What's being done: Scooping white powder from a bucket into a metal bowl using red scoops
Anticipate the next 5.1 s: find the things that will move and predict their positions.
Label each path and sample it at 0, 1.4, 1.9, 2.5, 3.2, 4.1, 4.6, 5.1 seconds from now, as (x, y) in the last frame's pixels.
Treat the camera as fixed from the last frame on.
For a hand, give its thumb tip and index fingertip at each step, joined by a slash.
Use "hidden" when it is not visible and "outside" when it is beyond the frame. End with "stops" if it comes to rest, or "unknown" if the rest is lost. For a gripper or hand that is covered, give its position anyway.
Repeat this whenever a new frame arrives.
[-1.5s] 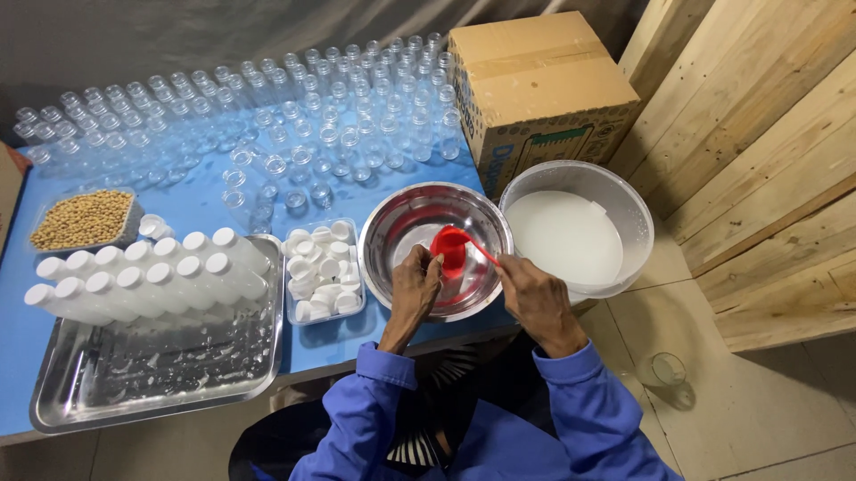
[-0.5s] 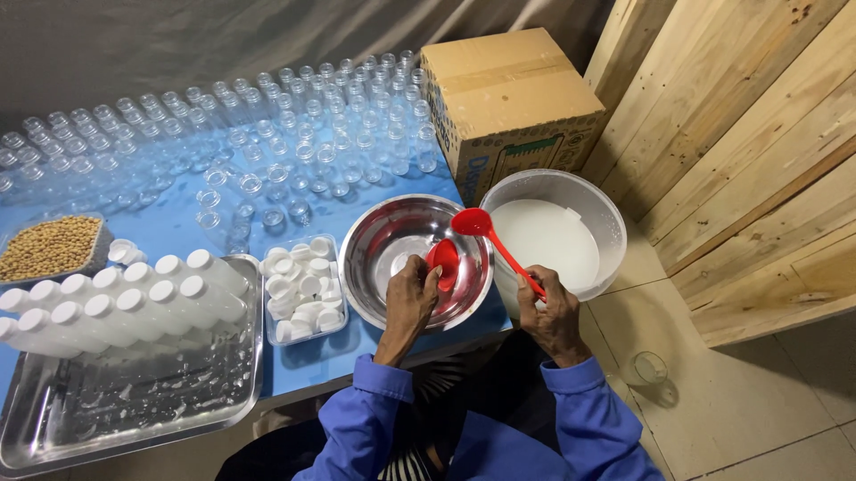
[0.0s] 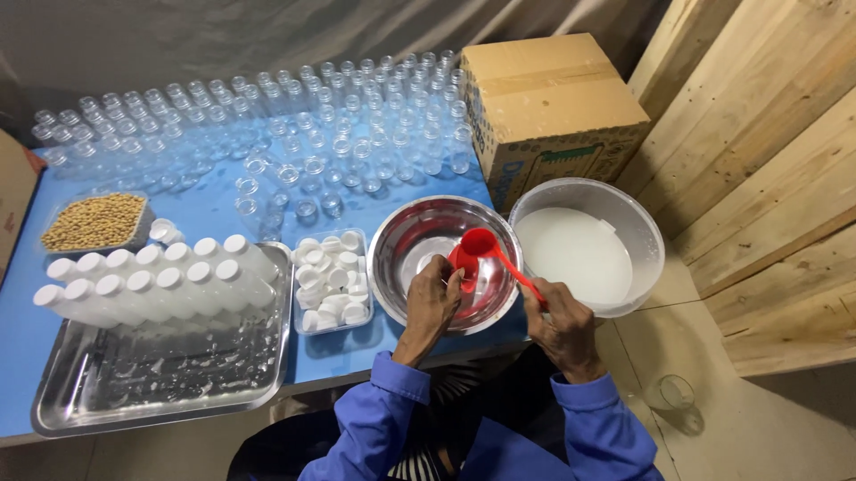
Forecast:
red plastic funnel: (463, 265) (445, 252) (446, 252) (447, 255) (422, 246) (400, 261) stops
red plastic ladle: (502, 259) (468, 274) stops
clear plastic bottle: (459, 164) (459, 164) (458, 156) (479, 233) (462, 245) (462, 237) stops
left hand: (460, 270)/(451, 276) (444, 262)/(436, 263) (448, 265)/(437, 264) (458, 268)/(439, 257) (420, 254)/(414, 256) (459, 270)/(456, 206) (468, 252)/(460, 215) (472, 255)/(460, 213)
right hand: (526, 286)/(530, 283) (454, 139)/(462, 117) (458, 137)/(467, 119) (473, 230)/(480, 209) (457, 244)/(455, 225) (467, 244)/(461, 212) (474, 287)/(487, 278) (503, 285)/(499, 278)

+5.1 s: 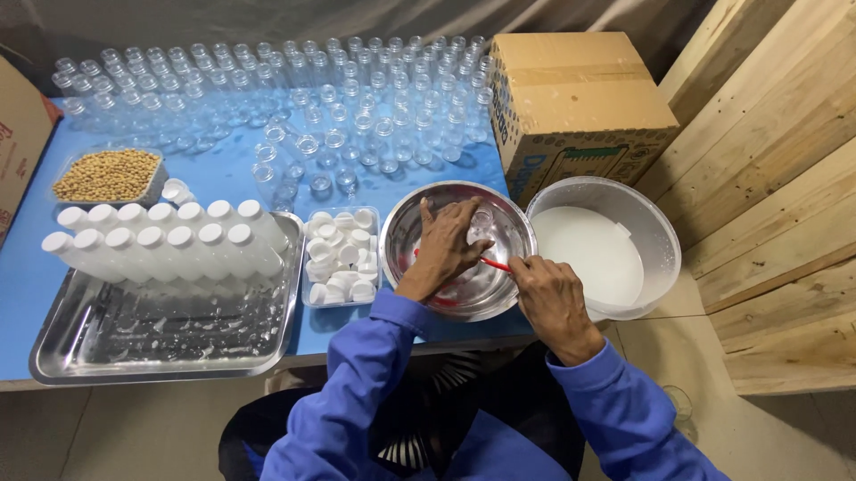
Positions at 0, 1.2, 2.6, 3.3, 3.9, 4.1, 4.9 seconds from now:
red plastic funnel: (417, 251) (432, 231) (499, 213) (486, 199) stops
red plastic ladle: (494, 265) (528, 252) (607, 244) (615, 254) (619, 250) (618, 266) (610, 273)
left hand: (489, 246)/(480, 201) (406, 233)/(402, 231) (475, 205)/(468, 211) (469, 208)/(460, 214) (465, 206)/(457, 213) stops
right hand: (517, 279)/(514, 271) (564, 290)/(567, 284) (606, 257)/(605, 253) (609, 256)/(607, 254) (613, 252)/(608, 247) (608, 262)/(600, 267) (598, 259)/(592, 262)

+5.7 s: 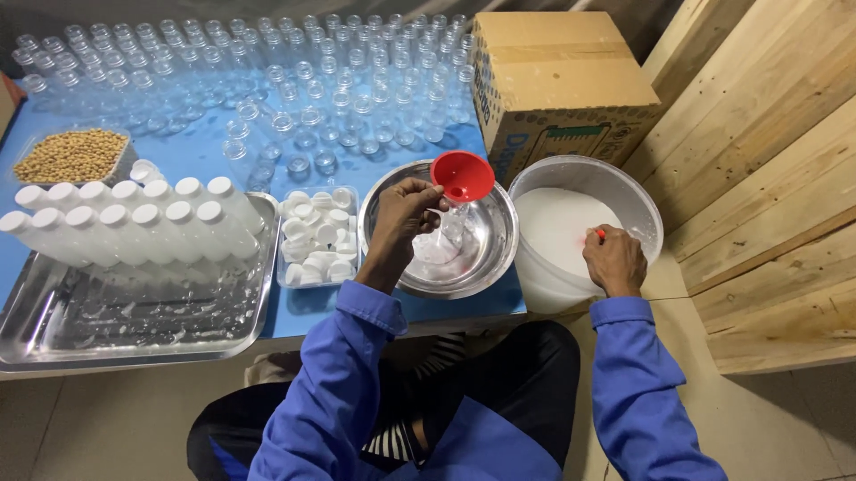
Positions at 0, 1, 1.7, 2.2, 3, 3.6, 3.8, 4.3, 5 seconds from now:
red plastic ladle: (598, 234) (595, 242) (592, 247) (592, 246) (576, 221) (577, 224) (589, 219) (608, 191) (510, 159)
right hand: (594, 234)/(592, 239) (591, 242)/(587, 244) (590, 254)/(586, 263) (590, 251)/(585, 255) (599, 222)/(591, 220) (613, 223)/(601, 223) (627, 216)/(616, 218) (667, 190)/(643, 190) (552, 148)/(536, 152)

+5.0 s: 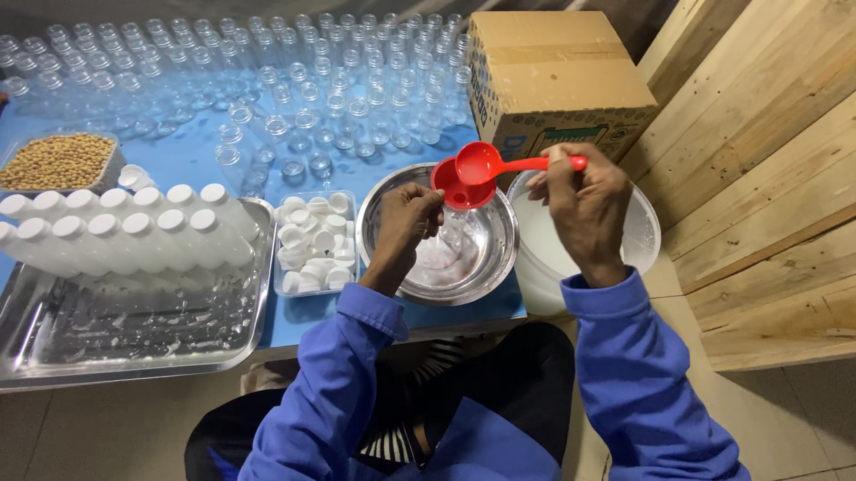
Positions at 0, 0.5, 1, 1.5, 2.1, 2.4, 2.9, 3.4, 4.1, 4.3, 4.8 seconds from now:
red plastic ladle: (512, 166) (499, 195) (581, 194) (565, 224) (578, 218) (586, 215) (587, 182) (503, 193) (565, 208) (564, 223) (560, 223)
right hand: (555, 155)/(539, 159) (505, 208)/(501, 202) (627, 197)/(610, 197) (588, 220)/(581, 221) (605, 219)/(595, 216) (612, 215)/(602, 212) (647, 177)/(624, 180) (512, 211)/(507, 205) (597, 208)/(588, 204) (582, 215)/(576, 215) (579, 218)/(574, 219)

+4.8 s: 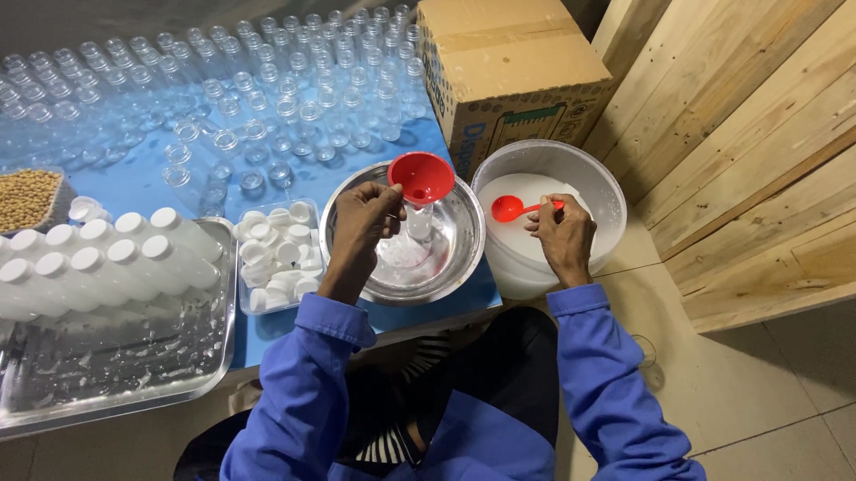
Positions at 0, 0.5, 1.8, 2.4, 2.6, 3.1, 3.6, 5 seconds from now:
red plastic ladle: (526, 208) (527, 206) (452, 172) (492, 161) (534, 179) (525, 205) (522, 206) (452, 189)
right hand: (543, 202)/(539, 203) (547, 201)/(542, 201) (472, 191)/(469, 181) (537, 184)/(528, 174) (570, 181)/(562, 178) (540, 198)/(537, 201) (538, 201)/(535, 202) (461, 212)/(453, 203)

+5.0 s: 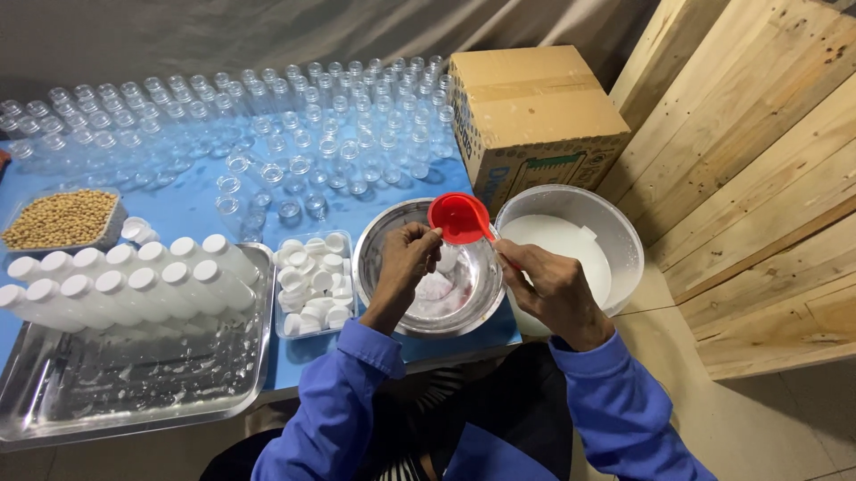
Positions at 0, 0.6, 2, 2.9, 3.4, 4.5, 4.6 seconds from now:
red plastic ladle: (488, 235) (553, 246) (565, 231) (535, 220) (545, 252) (548, 249) (554, 243)
right hand: (496, 256)/(489, 248) (578, 246)/(571, 245) (605, 230)/(593, 232) (572, 242)/(563, 234) (564, 248)/(559, 249) (576, 245)/(568, 248) (585, 238)/(578, 242)

